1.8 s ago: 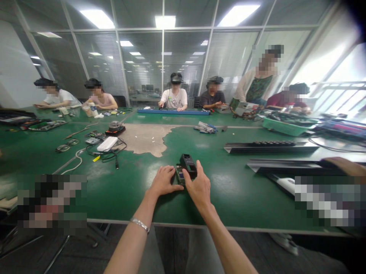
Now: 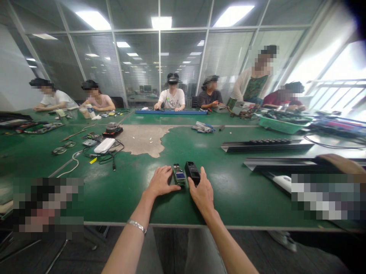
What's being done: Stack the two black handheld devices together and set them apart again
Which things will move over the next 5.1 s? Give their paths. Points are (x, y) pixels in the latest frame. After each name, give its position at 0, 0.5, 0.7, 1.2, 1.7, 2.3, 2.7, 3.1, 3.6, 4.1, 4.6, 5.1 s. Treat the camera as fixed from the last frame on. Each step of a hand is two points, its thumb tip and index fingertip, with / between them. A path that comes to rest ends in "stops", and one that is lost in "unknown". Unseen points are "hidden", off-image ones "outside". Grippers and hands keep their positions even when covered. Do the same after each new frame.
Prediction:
black handheld device casing: (193, 173) (186, 168) (183, 168) (179, 171) (179, 173) (179, 173) (179, 173) (179, 173) (178, 173) (184, 165) (194, 172) (194, 173)
left hand: (181, 190)/(175, 170) (181, 190)/(176, 170) (180, 189)/(176, 171) (176, 186)/(175, 168) (179, 188)/(175, 167) (177, 187)/(176, 171) (174, 187)/(175, 169) (175, 186)/(175, 169) (175, 187)/(175, 169) (180, 191)/(175, 169) stops
right hand: (191, 178)/(203, 167) (185, 174)/(198, 162) (181, 174)/(193, 162) (178, 177)/(189, 163) (181, 177)/(189, 167) (177, 180)/(188, 168) (175, 179)/(188, 166) (175, 180)/(187, 167) (175, 179)/(187, 167) (181, 173)/(194, 162) (193, 176)/(204, 166) (191, 179)/(204, 167)

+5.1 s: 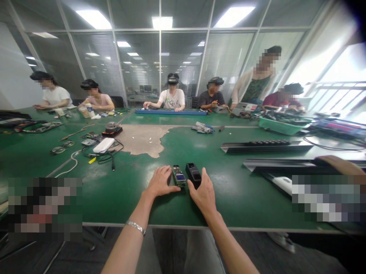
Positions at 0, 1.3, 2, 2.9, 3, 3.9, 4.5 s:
black handheld device casing: (193, 174) (190, 170) (179, 172) (178, 175) (178, 175) (179, 175) (189, 164)
left hand: (181, 191)/(173, 169) (181, 192)/(175, 170) (177, 189)/(172, 163) (174, 188)/(174, 169) (174, 188)/(174, 169) (174, 189)/(174, 169) (180, 193)/(175, 170)
right hand: (190, 180)/(204, 168) (189, 175)/(203, 163) (178, 177)/(188, 164) (175, 182)/(185, 168) (175, 182)/(185, 168) (176, 183)/(185, 169) (185, 173)/(197, 161)

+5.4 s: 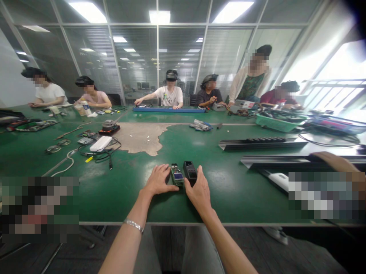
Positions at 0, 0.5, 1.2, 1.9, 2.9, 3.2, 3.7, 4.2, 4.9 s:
black handheld device casing: (190, 172) (191, 172) (191, 172) (192, 170) (177, 169) (176, 172) stops
left hand: (179, 191)/(172, 167) (179, 190)/(172, 167) (179, 190)/(173, 167) (180, 189)/(173, 168) (174, 187)/(173, 166) (173, 188)/(171, 163) (174, 186)/(173, 166) (174, 186)/(173, 167) (170, 178)/(173, 170)
right hand: (188, 179)/(200, 166) (188, 178)/(201, 167) (189, 179)/(198, 168) (191, 174)/(200, 165) (175, 175)/(185, 163) (174, 178)/(185, 165) (174, 179)/(186, 168) stops

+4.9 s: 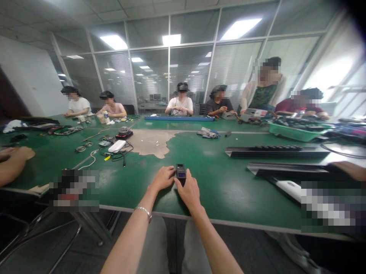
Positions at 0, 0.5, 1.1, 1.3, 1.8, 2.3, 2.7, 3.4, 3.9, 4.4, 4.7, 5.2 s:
black handheld device casing: (181, 173) (181, 171) (182, 171) (181, 172) (182, 172) (182, 166) (195, 168) (196, 173) (197, 173) (197, 173) (196, 173) (192, 165)
left hand: (175, 177)/(178, 170) (175, 176)/(177, 169) (175, 176)/(177, 168) (175, 177)/(178, 168) (175, 177)/(178, 168) (177, 178)/(177, 167) (182, 185)/(178, 166) (183, 185)/(179, 168) unknown
right hand: (177, 178)/(187, 169) (175, 176)/(186, 168) (178, 176)/(184, 170) (178, 176)/(184, 170) (178, 176)/(183, 170) (179, 172)/(186, 165) (192, 172)/(199, 166) (193, 178)/(202, 171) (193, 178)/(207, 169) (193, 178)/(207, 170) (194, 179)/(206, 171) (190, 170)/(203, 162)

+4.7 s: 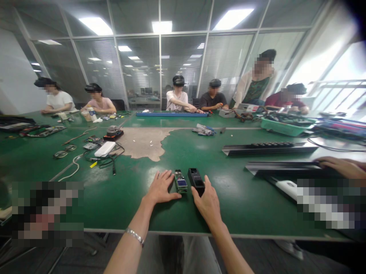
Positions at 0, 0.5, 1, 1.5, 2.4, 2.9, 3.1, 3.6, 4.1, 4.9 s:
black handheld device casing: (196, 180) (192, 172) (182, 175) (181, 180) (181, 180) (181, 181) (182, 181) (181, 176) (189, 171) (198, 179)
right hand: (194, 187)/(206, 176) (190, 179)/(204, 168) (179, 181)/(192, 167) (179, 187)/(190, 173) (178, 187)/(187, 177) (179, 188)/(185, 180) (180, 188)/(185, 180) (179, 184)/(185, 175) (187, 178)/(193, 171) (198, 185)/(204, 179)

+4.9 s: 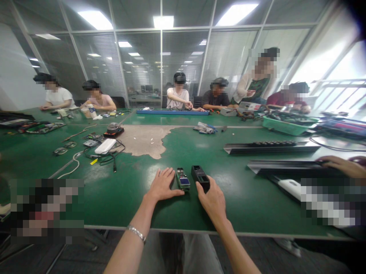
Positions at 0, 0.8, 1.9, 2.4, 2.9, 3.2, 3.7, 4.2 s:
black handheld device casing: (200, 177) (201, 178) (201, 179) (199, 178) (193, 172) (183, 172) (180, 178) (182, 178)
left hand: (185, 194)/(176, 171) (185, 194)/(177, 171) (187, 194)/(177, 161) (185, 195)/(174, 164) (185, 198)/(173, 167) (181, 198)/(173, 171) (177, 195)/(174, 173) (177, 194)/(176, 173)
right hand: (200, 183)/(205, 177) (199, 185)/(212, 175) (198, 186)/(212, 175) (198, 185)/(208, 176) (192, 178)/(204, 169) (181, 178)/(192, 169) (178, 187)/(189, 175) (178, 188)/(186, 180)

